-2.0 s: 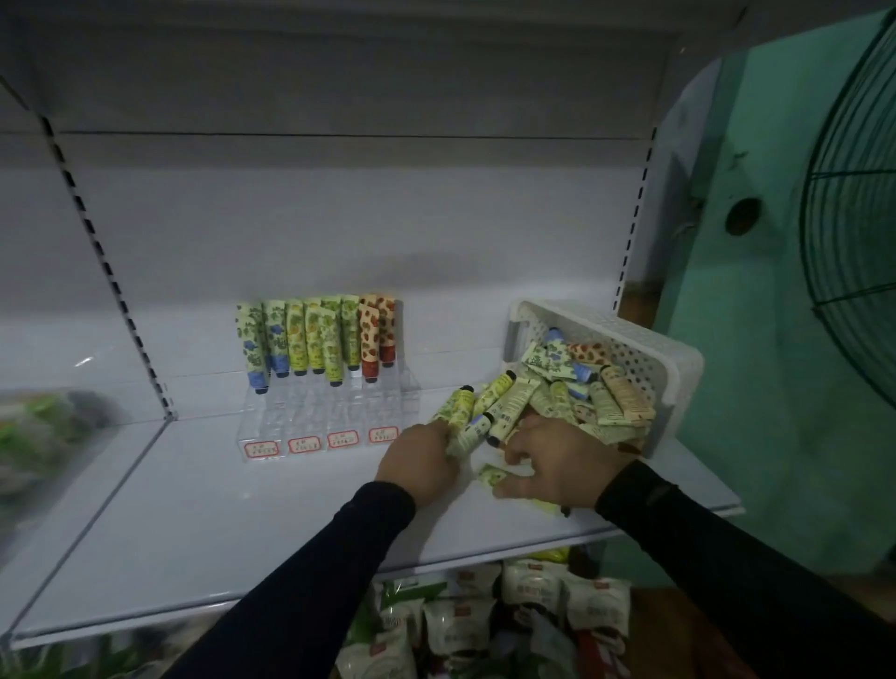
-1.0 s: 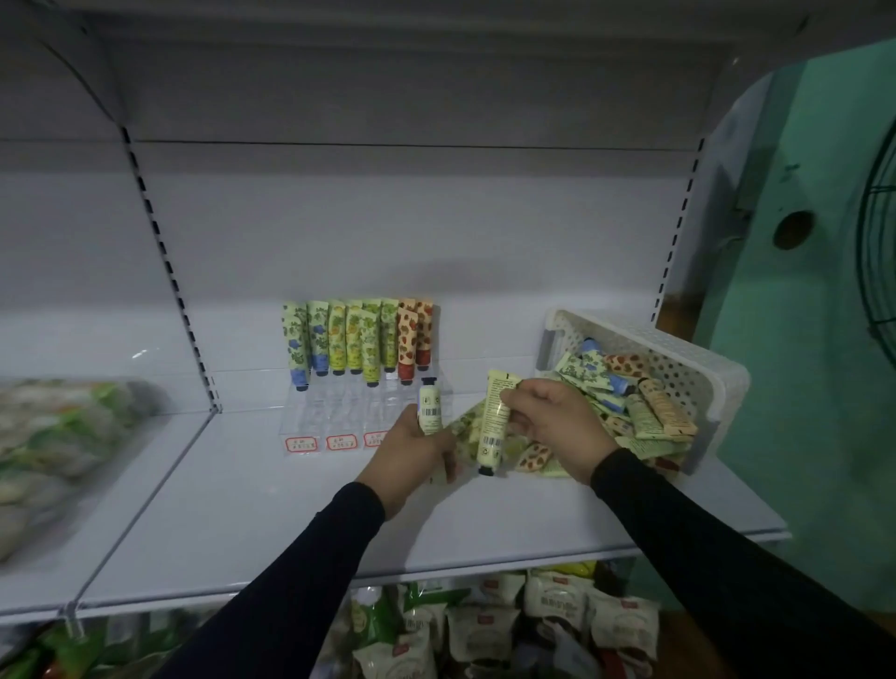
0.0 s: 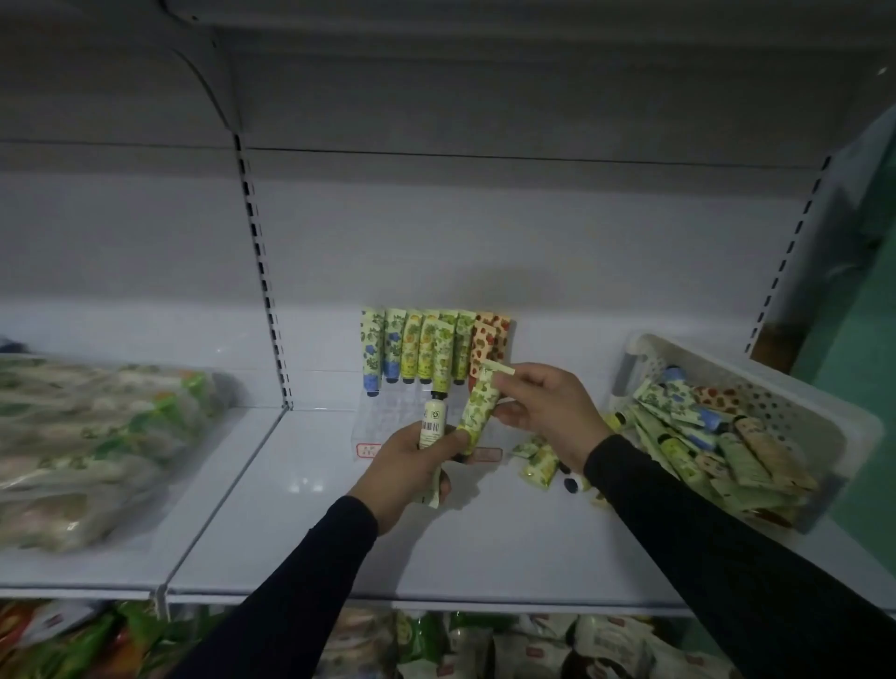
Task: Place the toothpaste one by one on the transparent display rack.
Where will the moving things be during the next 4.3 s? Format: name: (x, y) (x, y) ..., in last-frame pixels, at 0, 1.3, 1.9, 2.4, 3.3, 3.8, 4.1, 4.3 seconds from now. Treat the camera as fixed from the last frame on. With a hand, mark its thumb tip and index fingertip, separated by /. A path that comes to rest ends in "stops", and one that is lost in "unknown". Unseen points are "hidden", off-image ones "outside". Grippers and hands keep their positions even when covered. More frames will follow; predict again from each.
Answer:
green floral tube with black cap: (480, 406) (462, 357) (462, 357) stops
blue-flowered tube: (433, 427) (364, 384) (336, 415) (337, 416) (427, 396) (431, 388) (419, 386) (413, 360)
left hand: (463, 429)/(462, 442) (380, 379)/(371, 397) (345, 413)/(339, 431) (348, 413)/(341, 431) (415, 391)/(403, 389) (418, 410)/(412, 422) (397, 415)/(385, 412) (372, 440)/(338, 439)
right hand: (492, 376)/(491, 380) (468, 323)/(475, 345) (467, 325)/(479, 347) (470, 325)/(484, 347) (447, 387)/(448, 404) (456, 366)/(456, 369) (434, 351)/(437, 362) (430, 322)/(432, 339)

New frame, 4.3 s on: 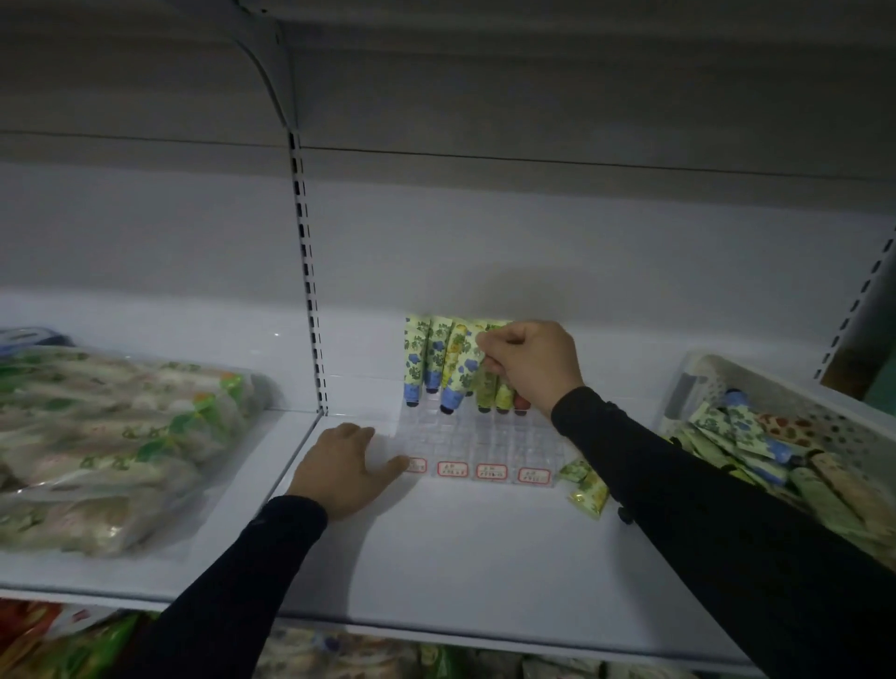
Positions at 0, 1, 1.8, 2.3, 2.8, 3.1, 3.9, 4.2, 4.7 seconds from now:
blue-flowered tube: (462, 372) (432, 367) stops
orange spotted tube: hidden hidden hidden (676, 529) (676, 529) (676, 529) (680, 526) (692, 490) (713, 427)
left hand: (415, 455)/(376, 450) (402, 478)/(372, 466) (404, 476)/(370, 471) (435, 456)/(399, 424) (645, 517)/(610, 496) (646, 519)/(632, 481) (683, 523)/(620, 491) (685, 530)/(627, 484) (637, 520)/(606, 476)
right hand: (482, 333)/(483, 351) (443, 330)/(453, 358) (442, 323)/(452, 351) (573, 404)/(572, 404) (666, 513)/(665, 485) (697, 560)/(667, 480) (687, 522)/(664, 509) (697, 505)/(688, 501) (711, 425)/(714, 438)

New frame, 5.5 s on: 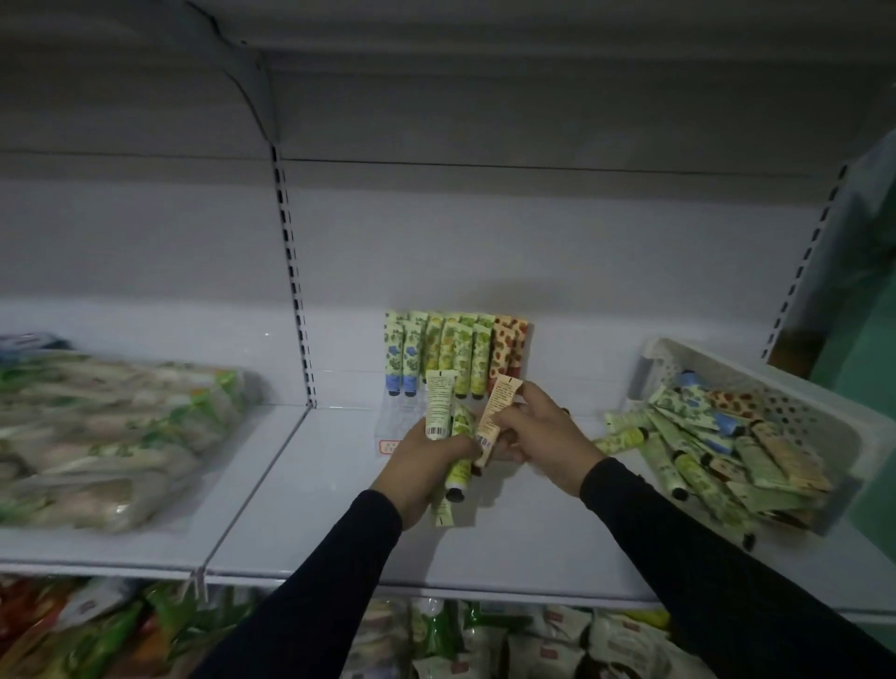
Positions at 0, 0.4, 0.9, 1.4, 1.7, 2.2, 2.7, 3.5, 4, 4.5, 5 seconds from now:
orange spotted tube: (494, 417) (495, 411) (544, 355) (517, 355) (516, 357) (515, 357) (514, 357) (512, 356) (514, 356) (520, 347) (520, 347)
green floral tube with black cap: (459, 455) (439, 455) (424, 443) (424, 441) (425, 441) (425, 441) (426, 442) (426, 440) (426, 441) (460, 426) (495, 406)
yellow-green floral tube: (444, 501) (422, 501) hidden hidden hidden hidden hidden hidden hidden (436, 482) (447, 475)
blue-flowered tube: (438, 412) (419, 414) (394, 417) (391, 416) (392, 416) (392, 417) (394, 417) (393, 417) (392, 418) (429, 396) (442, 400)
left hand: (480, 451)/(480, 430) (455, 448)/(446, 432) (434, 439)/(417, 418) (436, 438)/(419, 416) (439, 440)/(421, 418) (438, 440)/(422, 417) (440, 441)/(422, 417) (440, 440)/(423, 419) (442, 441)/(423, 414) (475, 428)/(463, 405) (489, 436)/(476, 423)
right hand: (492, 414)/(489, 394) (496, 380)/(504, 407) (554, 333)/(563, 354) (530, 325)/(535, 354) (528, 328)/(538, 355) (526, 327)/(539, 357) (524, 328)/(536, 358) (511, 327)/(512, 335) (508, 327)/(509, 322) (490, 372)/(489, 378) (513, 377)/(511, 381)

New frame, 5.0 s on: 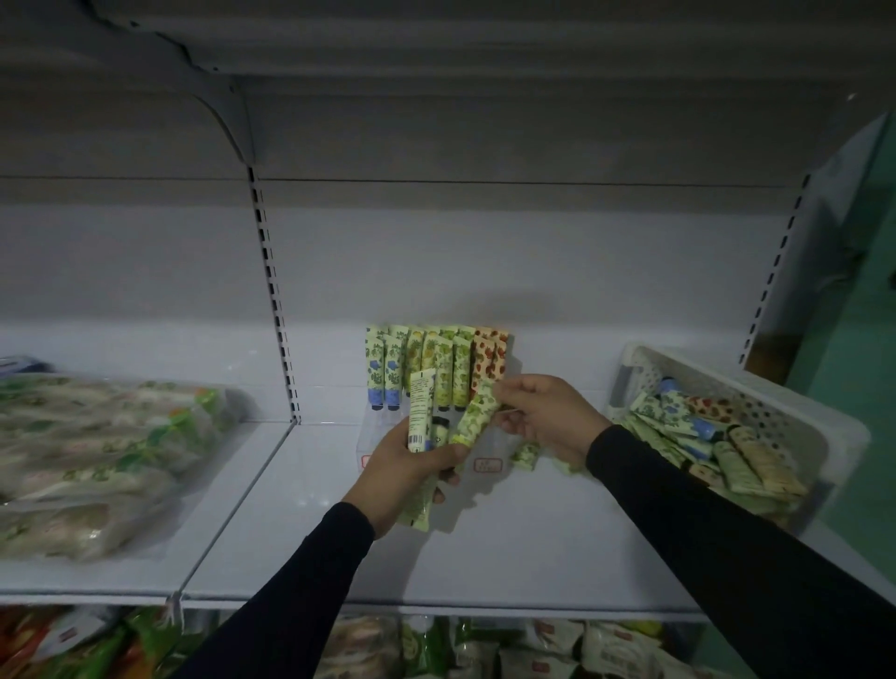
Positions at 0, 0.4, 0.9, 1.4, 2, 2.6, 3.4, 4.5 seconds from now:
green floral tube with black cap: (473, 419) (468, 415) (436, 353) (419, 361) (463, 378) stops
yellow-green floral tube: (426, 490) (413, 493) (353, 491) stops
blue-flowered tube: (420, 414) (408, 420) (335, 433) stops
left hand: (466, 449)/(455, 436) (446, 446)/(436, 439) (358, 432)/(356, 439) (360, 441)/(358, 440) stops
right hand: (490, 390)/(489, 393) (489, 380)/(487, 386) (454, 320)/(454, 337) (427, 327)/(431, 342) (472, 346)/(472, 356) (469, 352)/(470, 361) (472, 355)/(471, 368) (465, 353)/(470, 370)

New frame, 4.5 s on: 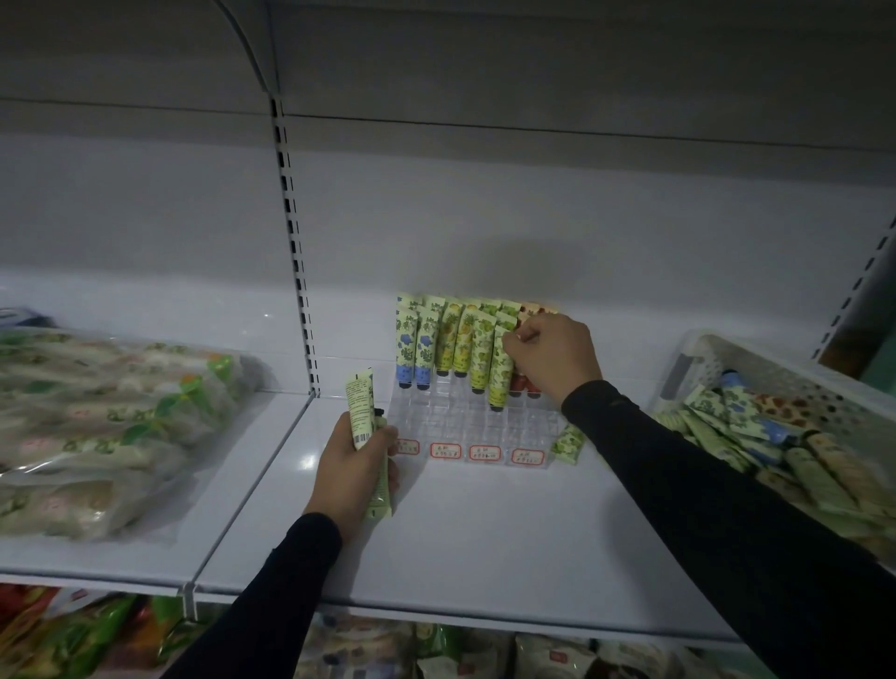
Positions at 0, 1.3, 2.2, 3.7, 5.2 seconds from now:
yellow-green floral tube: (381, 477) (481, 411) (482, 362) (455, 348) (457, 348)
blue-flowered tube: (361, 414) (389, 384) (347, 407) (331, 420) (335, 421)
left hand: (388, 427)/(387, 423) (428, 385)/(434, 389) (369, 421)/(362, 434) (349, 429)/(343, 450) (351, 431)/(344, 453)
right hand: (511, 332)/(515, 351) (502, 410)/(500, 408) (506, 324)/(504, 345) (475, 315)/(492, 333) (469, 320)/(488, 324)

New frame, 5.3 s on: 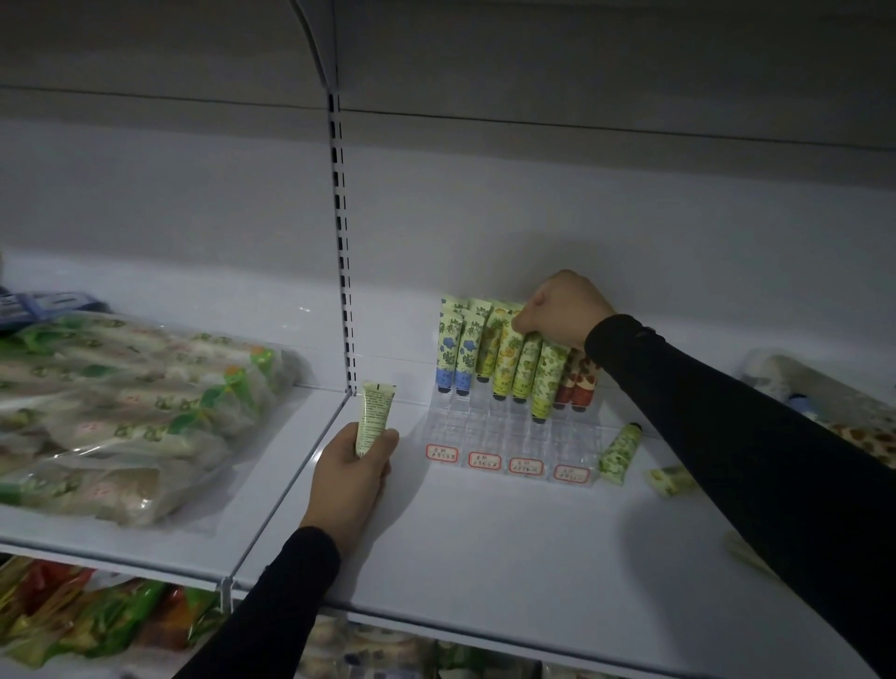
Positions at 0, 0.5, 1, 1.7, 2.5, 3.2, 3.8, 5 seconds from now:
yellow-green floral tube: (508, 356) (514, 376) stops
blue-flowered tube: (374, 423) (391, 416) (487, 415) (492, 391) (469, 360) stops
left hand: (388, 434)/(383, 456) (396, 430)/(398, 435) (500, 441)/(481, 414) (453, 441)/(440, 423) (415, 482)/(386, 469) (415, 482)/(386, 469) (415, 484)/(387, 460) (418, 482)/(389, 468)
right hand: (517, 325)/(539, 331) (526, 308)/(546, 341) (510, 375)/(518, 400) (516, 345)/(527, 368) (482, 319)/(495, 338) (482, 332)/(500, 347) (475, 326)/(495, 344) (489, 312)/(523, 345)

